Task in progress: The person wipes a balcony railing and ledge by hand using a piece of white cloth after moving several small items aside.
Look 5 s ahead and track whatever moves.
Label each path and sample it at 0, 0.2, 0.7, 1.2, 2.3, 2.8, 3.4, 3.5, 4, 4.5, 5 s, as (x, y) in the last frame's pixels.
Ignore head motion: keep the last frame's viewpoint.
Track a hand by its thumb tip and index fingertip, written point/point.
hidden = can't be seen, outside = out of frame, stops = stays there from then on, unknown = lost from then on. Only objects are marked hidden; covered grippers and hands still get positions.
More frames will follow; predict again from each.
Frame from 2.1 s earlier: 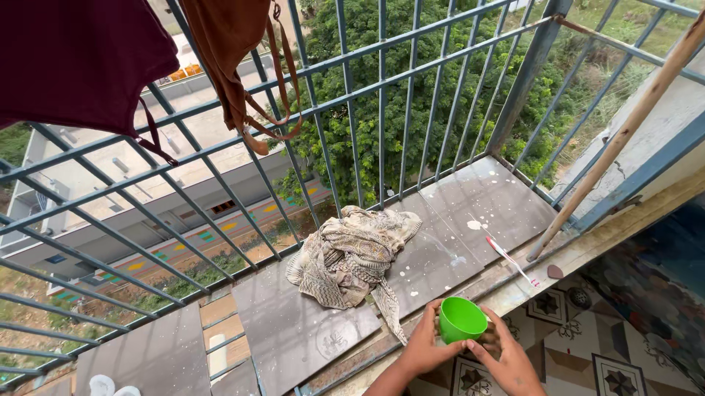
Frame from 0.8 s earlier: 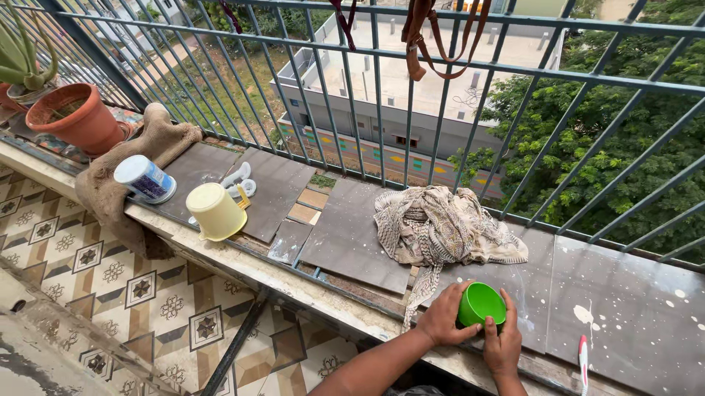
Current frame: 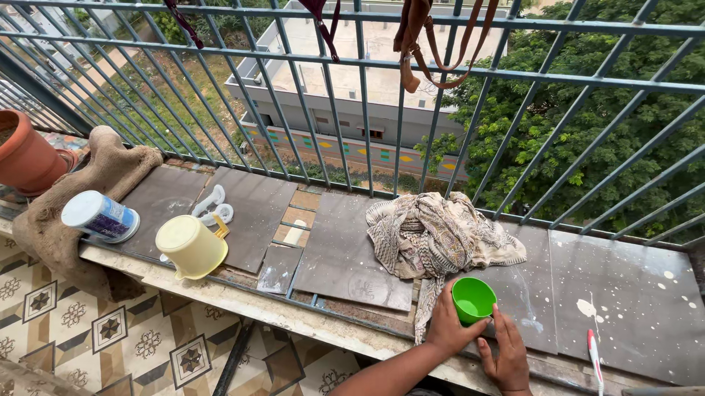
green plastic cup: (473, 300) (479, 309) (486, 311) (480, 293) (478, 287) (467, 292) (477, 298) (475, 293) (478, 289) (468, 294) (478, 300)
left hand: (488, 323)/(456, 279) (490, 330)/(461, 286) (485, 323)/(470, 285) (476, 309)/(459, 278) (469, 302)/(457, 272) (480, 312)/(454, 277) (470, 307)/(458, 279) (463, 300)/(456, 276) (475, 311)/(455, 273) (477, 313)/(453, 276) (474, 311)/(458, 281)
right hand: (480, 336)/(501, 305) (483, 331)/(508, 299) (498, 323)/(508, 303) (483, 321)/(509, 299) (474, 319)/(506, 293) (469, 326)/(504, 294) (471, 317)/(510, 287) (474, 315)/(508, 289) (473, 312)/(506, 289) (470, 319)/(496, 297) (468, 317)/(509, 287)

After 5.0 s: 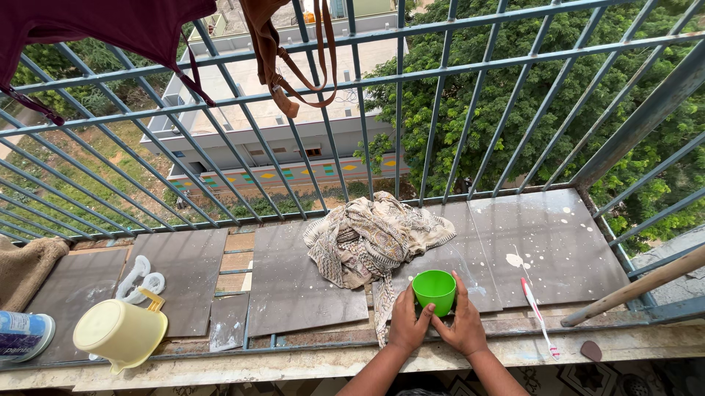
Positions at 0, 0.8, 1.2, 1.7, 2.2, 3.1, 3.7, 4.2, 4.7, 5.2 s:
green plastic cup: (434, 291) (424, 285) (428, 295) (432, 286) (420, 283) (430, 284) (428, 279) (424, 279) (430, 281) (432, 280)
left hand: (433, 303)/(413, 279) (438, 303)/(405, 272) (438, 309)/(416, 282) (424, 297)/(415, 280) (431, 301)/(401, 274) (416, 296)/(408, 276) (424, 301)/(404, 274) (425, 301)/(400, 274) (432, 303)/(405, 277) (429, 319)/(399, 293)
right hand: (429, 311)/(456, 271) (431, 315)/(449, 282) (432, 315)/(451, 276) (440, 304)/(458, 273) (436, 309)/(444, 286) (433, 309)/(454, 277) (433, 306)/(443, 284) (433, 304)/(439, 286) (443, 304)/(457, 271) (461, 305)/(482, 270)

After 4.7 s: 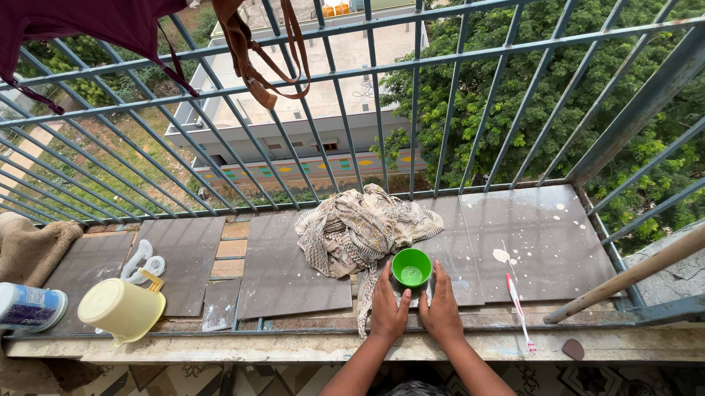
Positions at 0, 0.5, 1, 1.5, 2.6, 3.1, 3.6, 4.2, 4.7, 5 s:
small white cloth: (142, 262) (142, 262) (142, 262) (142, 262) (142, 262) (142, 262) (142, 262) (120, 266) (80, 231) (107, 229)
left hand: (409, 289)/(387, 263) (403, 304)/(377, 277) (281, 347)/(259, 326) outside outside/(16, 394) (59, 319)/(58, 313) (20, 301)/(40, 288) (23, 288)/(50, 276) (20, 282)/(38, 269) outside/(3, 248)
right hand: (421, 292)/(438, 261) (438, 294)/(461, 261) (426, 288)/(450, 265) (363, 304)/(378, 282) (149, 245)/(147, 234) (177, 213)/(179, 205) (116, 263)/(108, 248) (130, 273)/(119, 262) (89, 233)/(75, 223) (106, 223)/(100, 217)

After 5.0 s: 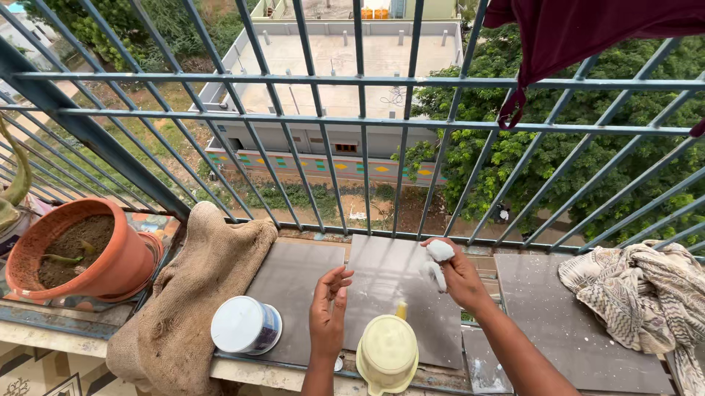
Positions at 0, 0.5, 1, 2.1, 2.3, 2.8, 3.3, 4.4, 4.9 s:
small white cloth: (436, 262) (528, 282) (522, 289) (536, 313) (544, 324) (554, 345) (578, 389) outside outside
left hand: (345, 290)/(344, 269) (553, 324)/(539, 284) (526, 305)/(513, 296) (569, 322)/(561, 302) (567, 320)/(563, 307) (569, 346)/(560, 329) outside/(588, 380) outside outside
right hand: (437, 255)/(426, 247) (536, 276)/(526, 260) (544, 287)/(545, 270) (561, 309)/(549, 303) (571, 307)/(555, 311) (595, 346)/(591, 338) outside/(598, 386) outside outside

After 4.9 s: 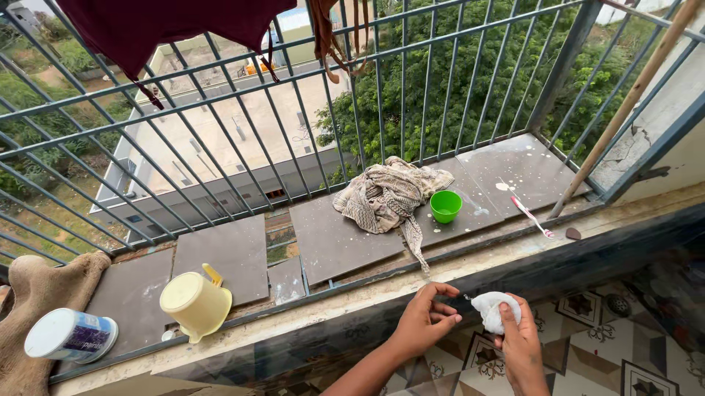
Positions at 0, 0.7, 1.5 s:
green plastic cup: (445, 206) (445, 206) (459, 227)
small white cloth: (495, 311) (589, 329) (576, 339)
left hand: (455, 319)/(453, 296) (502, 291)/(501, 276) (464, 249)/(450, 212)
right hand: (503, 305)/(496, 300) (590, 327)/(600, 315) (591, 335)/(582, 321)

